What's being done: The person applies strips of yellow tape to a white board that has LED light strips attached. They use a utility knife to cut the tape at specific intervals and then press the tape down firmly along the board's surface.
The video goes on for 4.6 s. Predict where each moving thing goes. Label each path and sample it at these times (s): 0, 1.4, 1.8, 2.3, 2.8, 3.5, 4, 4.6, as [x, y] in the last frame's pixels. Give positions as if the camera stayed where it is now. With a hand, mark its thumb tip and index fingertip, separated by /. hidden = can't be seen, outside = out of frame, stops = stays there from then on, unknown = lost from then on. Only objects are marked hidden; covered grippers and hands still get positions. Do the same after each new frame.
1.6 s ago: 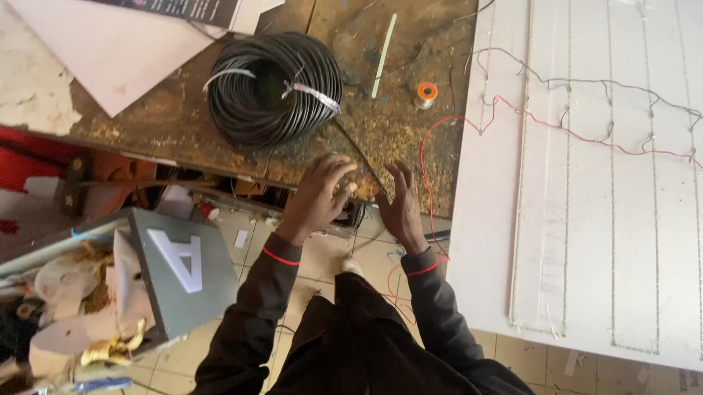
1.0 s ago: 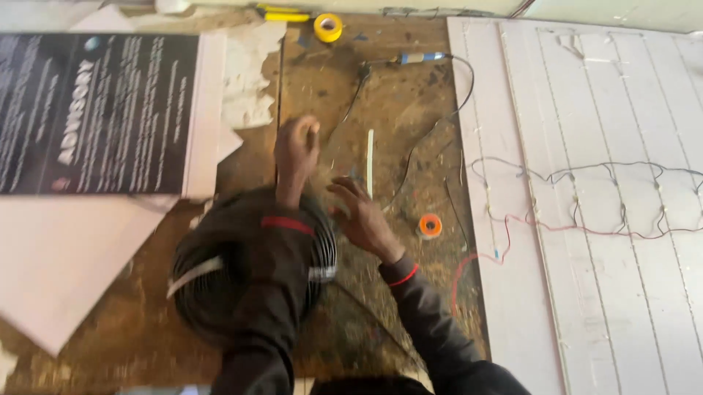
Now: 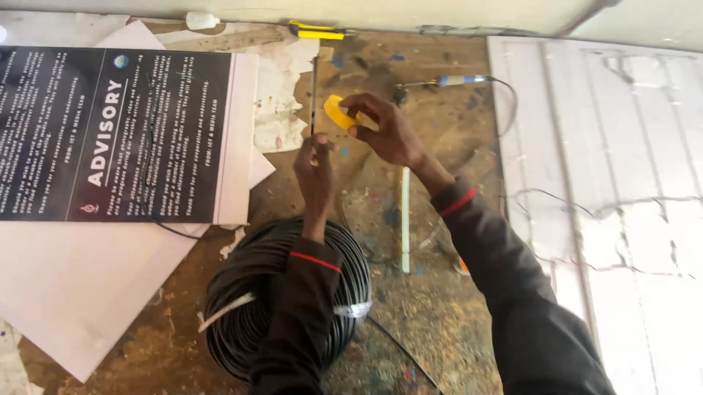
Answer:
yellow tape roll: [342, 112] outside outside outside outside outside outside outside
left hand: [323, 137]/[333, 140] outside outside outside outside outside outside outside
right hand: [342, 129]/[341, 103] outside outside outside outside outside outside outside

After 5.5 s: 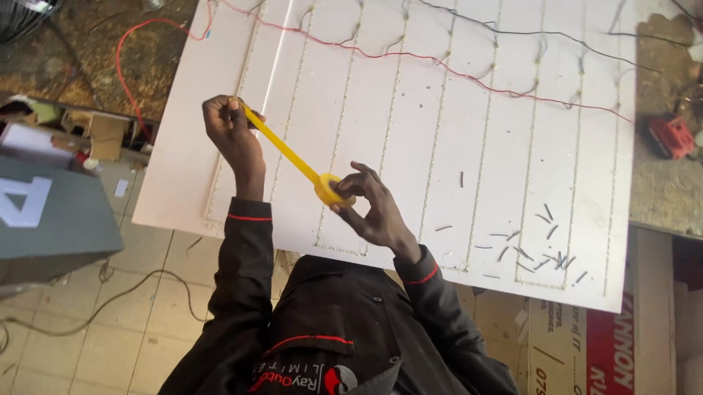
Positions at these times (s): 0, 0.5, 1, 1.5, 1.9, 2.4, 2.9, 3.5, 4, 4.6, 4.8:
yellow tape roll: [334, 191] [293, 202] [201, 193] [153, 219] [159, 235] [156, 171] [184, 166] [178, 167] [175, 175] stops
left hand: [226, 99]/[229, 102] [77, 96]/[88, 104] [59, 49]/[68, 53] [69, 45]/[76, 46] [139, 59]/[145, 62] [236, 29]/[232, 26] [239, 34]/[235, 33] [238, 28]/[225, 14] [231, 41]/[232, 38] [243, 61]/[248, 32] [239, 75]/[243, 43]
right hand: [332, 202]/[340, 185] [287, 209]/[287, 196] [204, 199]/[206, 180] [154, 223]/[166, 202] [171, 227]/[170, 221] [157, 163]/[165, 164] [190, 163]/[194, 162] [184, 164]/[189, 164] [176, 170]/[187, 170] [182, 172]/[194, 171] [176, 171]/[193, 171]

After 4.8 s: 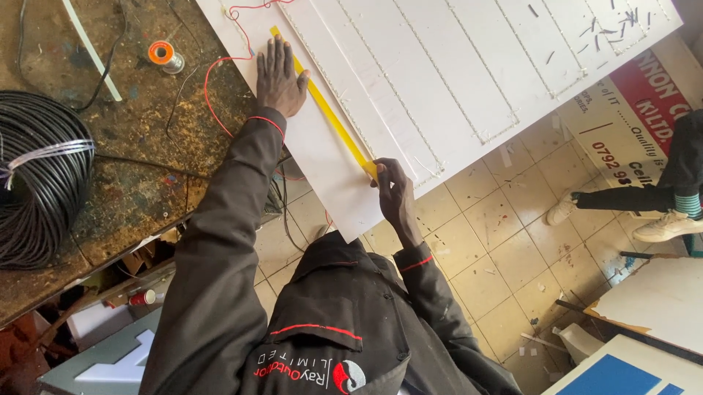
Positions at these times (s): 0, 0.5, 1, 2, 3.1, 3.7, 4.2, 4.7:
yellow tape roll: [376, 172] [377, 175] [381, 184] [417, 229] [413, 229] [410, 228] [415, 226] [409, 225]
left hand: [309, 70]/[287, 40] [339, 117]/[318, 87] [353, 137]/[333, 107] [373, 161]/[339, 120] [420, 240]/[416, 232] [409, 229]/[404, 226] [390, 241]/[386, 238] [439, 261]/[436, 268]
right hand: [380, 166]/[373, 165] [381, 168]/[373, 167] [380, 181]/[380, 166] [417, 228]/[419, 214] [412, 233]/[408, 220] [413, 232]/[409, 217] [414, 231]/[410, 219] [428, 231]/[425, 224]

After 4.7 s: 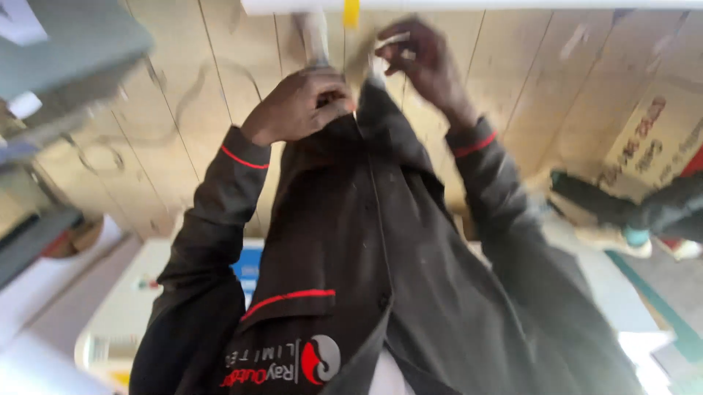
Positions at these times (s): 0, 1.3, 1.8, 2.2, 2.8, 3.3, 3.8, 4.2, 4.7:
yellow tape roll: [351, 13] [351, 13] [350, 23] [356, 34] [362, 18] stops
red utility knife: hidden [394, 78] [402, 45] [418, 34] [427, 18] outside outside outside outside
left hand: [356, 104]/[348, 110] [359, 91]/[355, 92] [366, 30]/[364, 4] [368, 35]/[348, 20] outside/[361, 19] outside outside outside outside
right hand: [379, 52]/[382, 38] [407, 87]/[388, 29] [400, 77]/[398, 15] [428, 45]/outside [429, 33]/[416, 27] outside outside outside outside

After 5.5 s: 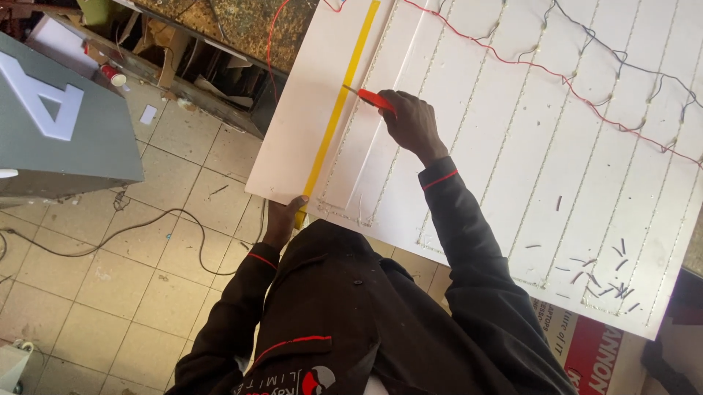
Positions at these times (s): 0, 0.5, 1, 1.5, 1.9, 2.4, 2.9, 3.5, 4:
yellow tape roll: [300, 218] [300, 218] [300, 218] [300, 218] [300, 218] [301, 225] [295, 232] [297, 228] [301, 220]
red utility knife: [377, 101] [371, 110] [371, 112] [350, 151] [348, 162] [351, 165] [356, 155] [338, 199] [317, 210]
left hand: [308, 199]/[292, 177] [309, 200]/[294, 181] [309, 198]/[293, 178] [310, 195]/[304, 217] [308, 201]/[307, 206] [307, 209]/[304, 208] [310, 212]/[307, 228] [305, 209]/[306, 213] [315, 222]/[310, 208]
right hand: [385, 111]/[378, 98] [379, 120]/[370, 107] [382, 121]/[376, 116] [360, 160]/[350, 152] [358, 171]/[350, 161] [364, 174]/[357, 166] [361, 169]/[357, 152] [343, 212]/[335, 195] [332, 225]/[310, 215]

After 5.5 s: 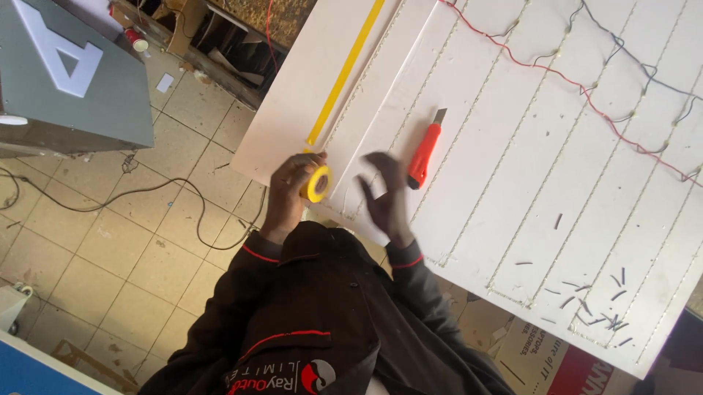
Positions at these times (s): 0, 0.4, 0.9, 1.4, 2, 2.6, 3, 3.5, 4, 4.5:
yellow tape roll: [317, 183] [300, 122] [237, 67] [229, 56] [267, 108] [278, 91] [279, 86] [283, 83] [285, 84] [289, 94]
left hand: [312, 165]/[316, 165] [288, 98]/[291, 101] outside outside outside outside outside outside outside outside
right hand: [356, 178]/[367, 156] [287, 145]/[298, 119] [231, 76]/[240, 68] [211, 66]/[233, 64] [253, 111]/[270, 107] [263, 93]/[275, 93] [265, 89]/[274, 90] [269, 82]/[287, 85] [272, 84]/[292, 90] [279, 94]/[297, 97]

